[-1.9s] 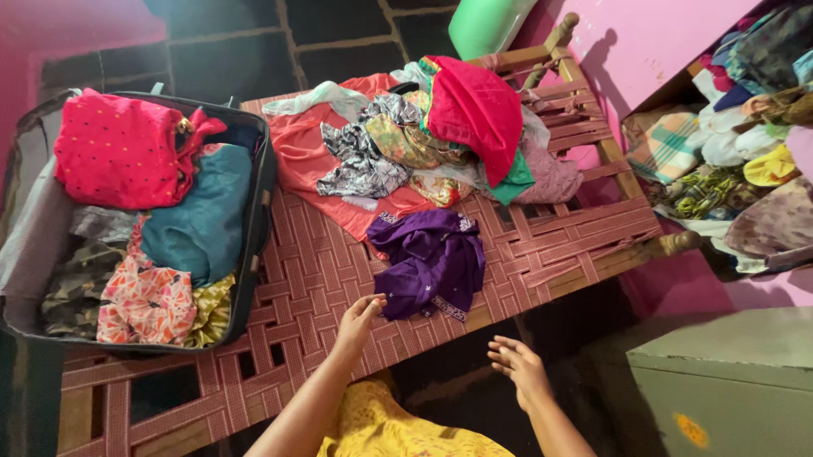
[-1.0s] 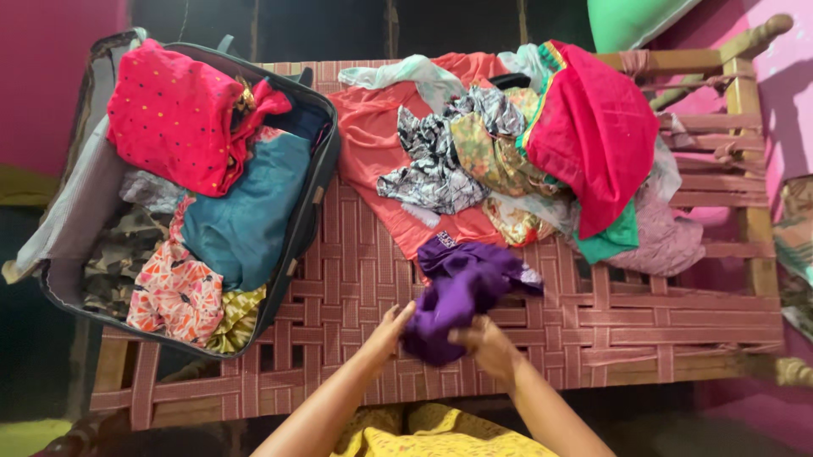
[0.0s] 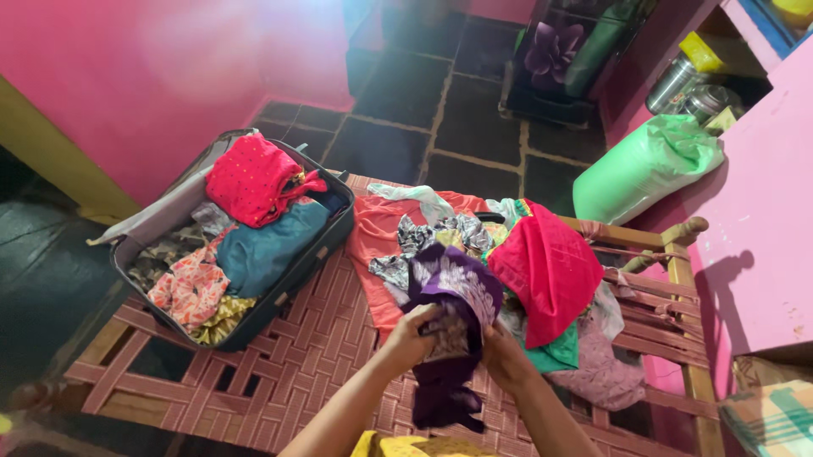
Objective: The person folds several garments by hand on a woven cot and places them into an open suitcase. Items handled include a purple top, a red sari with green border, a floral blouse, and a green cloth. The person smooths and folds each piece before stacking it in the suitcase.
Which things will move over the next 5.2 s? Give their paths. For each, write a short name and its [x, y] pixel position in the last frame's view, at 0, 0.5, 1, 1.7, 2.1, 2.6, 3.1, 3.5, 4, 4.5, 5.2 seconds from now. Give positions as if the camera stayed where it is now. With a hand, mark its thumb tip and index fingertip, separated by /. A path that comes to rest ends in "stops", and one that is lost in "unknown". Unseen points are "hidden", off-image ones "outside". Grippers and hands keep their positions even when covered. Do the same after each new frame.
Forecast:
purple embroidered top: [451, 324] [463, 339] [463, 361] [461, 347] [433, 324] [423, 271] [419, 359] [383, 363] [380, 360] [391, 324] [409, 318]
left hand: [437, 338]/[444, 308] [456, 322]/[474, 293] [463, 311]/[488, 293] [358, 296]/[364, 286] [356, 226]/[363, 214] [346, 313]/[359, 294] [371, 266]/[367, 273] [399, 271]/[396, 268] [392, 286]/[398, 278] [348, 325]/[357, 317] [357, 298]/[356, 292]
right hand: [485, 324]/[470, 304] [495, 335]/[488, 314] [490, 340]/[473, 299] [517, 298]/[528, 284] [521, 238]/[510, 230] [527, 349]/[524, 326] [493, 309]/[494, 313] [408, 293]/[415, 281] [396, 291]/[402, 274] [421, 238]/[433, 235] [423, 240]/[435, 232]

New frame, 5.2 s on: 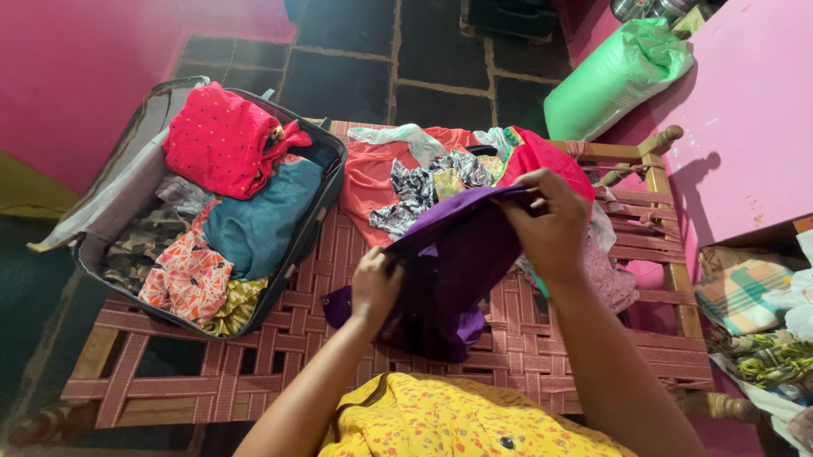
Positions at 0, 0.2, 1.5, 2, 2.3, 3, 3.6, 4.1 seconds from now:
purple embroidered top: [445, 273] [458, 270] [481, 187] [485, 212] [482, 228] [480, 241] [516, 281] [484, 254]
left hand: [399, 264]/[395, 258] [372, 253]/[371, 248] [337, 168]/[339, 151] [331, 207]/[331, 207] [389, 267]/[404, 264] [417, 238]/[429, 226] [462, 306]/[468, 297] [460, 249]/[453, 219]
right hand: [501, 197]/[516, 187] [539, 195]/[556, 187] [588, 71]/[608, 72] [611, 91]/[625, 85] [616, 124]/[627, 119] [604, 182]/[629, 168] [632, 191]/[651, 179] [604, 157]/[617, 145]

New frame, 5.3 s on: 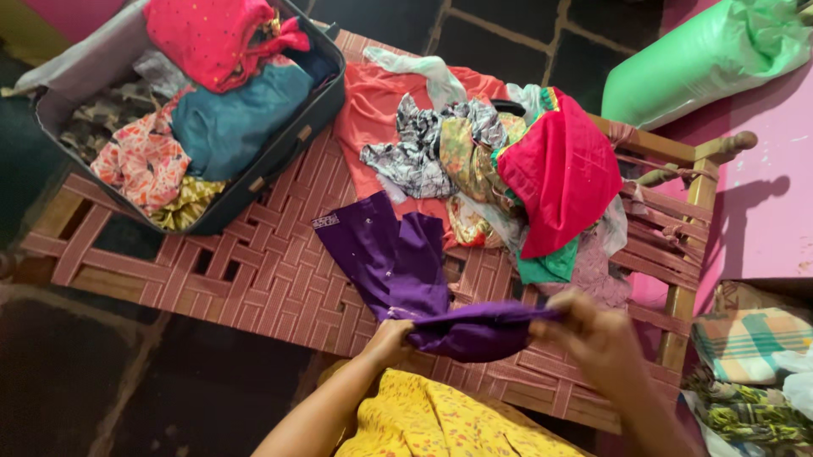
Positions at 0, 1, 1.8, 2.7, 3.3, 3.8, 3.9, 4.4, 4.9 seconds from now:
purple embroidered top: [419, 289] [419, 307] [455, 274] [389, 235] [364, 238] [410, 211] [414, 199] [348, 203] [254, 207]
left hand: [412, 344]/[423, 331] [421, 246]/[429, 256] [422, 268]/[416, 221] [377, 269]/[302, 177] [348, 193]/[345, 172] [354, 210]/[328, 180] [346, 218]/[355, 244] [256, 224]/[334, 199] [159, 189]/[233, 191]
right hand: [539, 328]/[542, 319] [433, 300]/[435, 252] [481, 253]/[465, 234] [433, 211]/[429, 203] [410, 242]/[432, 201] [449, 199]/[440, 194] [447, 200]/[447, 184] [400, 221]/[394, 207] [317, 217]/[311, 203]

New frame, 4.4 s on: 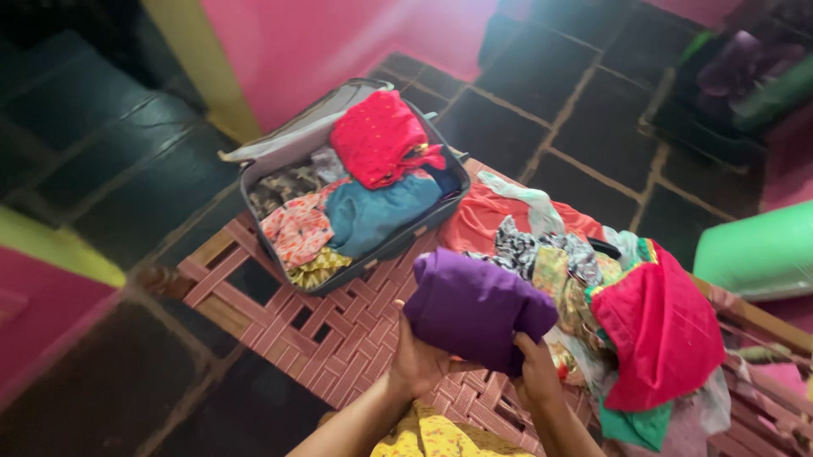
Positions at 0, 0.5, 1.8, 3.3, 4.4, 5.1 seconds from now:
purple embroidered top: [476, 308] [382, 287] [329, 164] [325, 174] stops
red sari with green border: [661, 328] [661, 328] [661, 328] [661, 328] [661, 328] [602, 356]
left hand: [397, 307]/[461, 301] [319, 256]/[369, 270] [324, 205]/[325, 176] [456, 386]/[475, 362] [527, 389]/[534, 374] [553, 380]/[538, 364]
right hand: [510, 335]/[504, 319] [425, 308]/[419, 293] [351, 198]/[339, 174] outside [617, 411]/[626, 400] [530, 439]/[523, 429]

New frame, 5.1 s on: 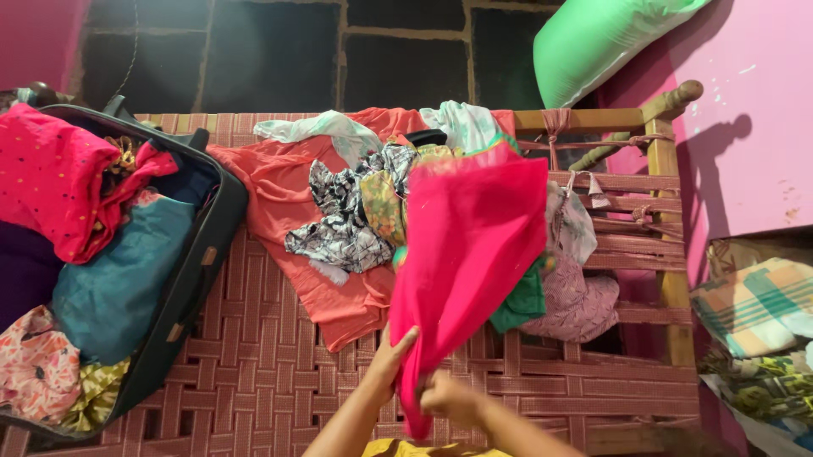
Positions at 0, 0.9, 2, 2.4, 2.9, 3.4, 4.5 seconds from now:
red sari with green border: [464, 254] [332, 338] [337, 407] [347, 407] [402, 334] [427, 310] [450, 337]
left hand: [415, 334]/[400, 318] [219, 402]/[261, 369] outside outside [289, 456]/[285, 446] [333, 413]/[324, 408] [272, 437]/[264, 425]
right hand: [419, 411]/[410, 403] [359, 410]/[346, 375] outside/[295, 432] outside [570, 322]/[567, 309] [617, 259]/[622, 248] [729, 307]/[743, 302]

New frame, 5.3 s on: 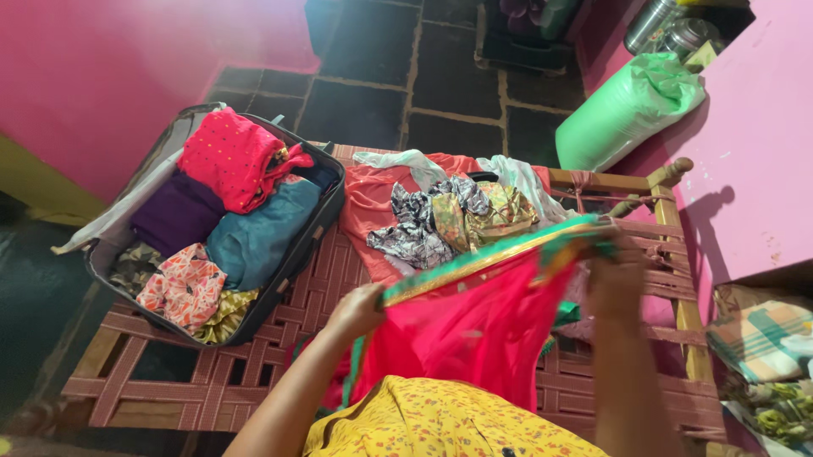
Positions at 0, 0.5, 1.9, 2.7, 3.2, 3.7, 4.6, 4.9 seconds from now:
red sari with green border: [464, 324] [444, 336] [467, 304] [422, 303] [442, 342] [441, 351] [475, 358] [478, 346]
left hand: [384, 310]/[381, 295] [387, 284]/[387, 261] [394, 271]/[385, 255] [398, 179]/[400, 162] [440, 266]/[447, 248] [449, 307]/[435, 287] [479, 298]/[481, 277] [452, 325]/[474, 297]
right hand: [584, 249]/[592, 234] [518, 280]/[512, 254] [602, 252]/[611, 244] [489, 323]/[484, 297] [470, 291]/[465, 254] [465, 298]/[461, 292] [505, 293]/[504, 286] [517, 256]/[512, 249]

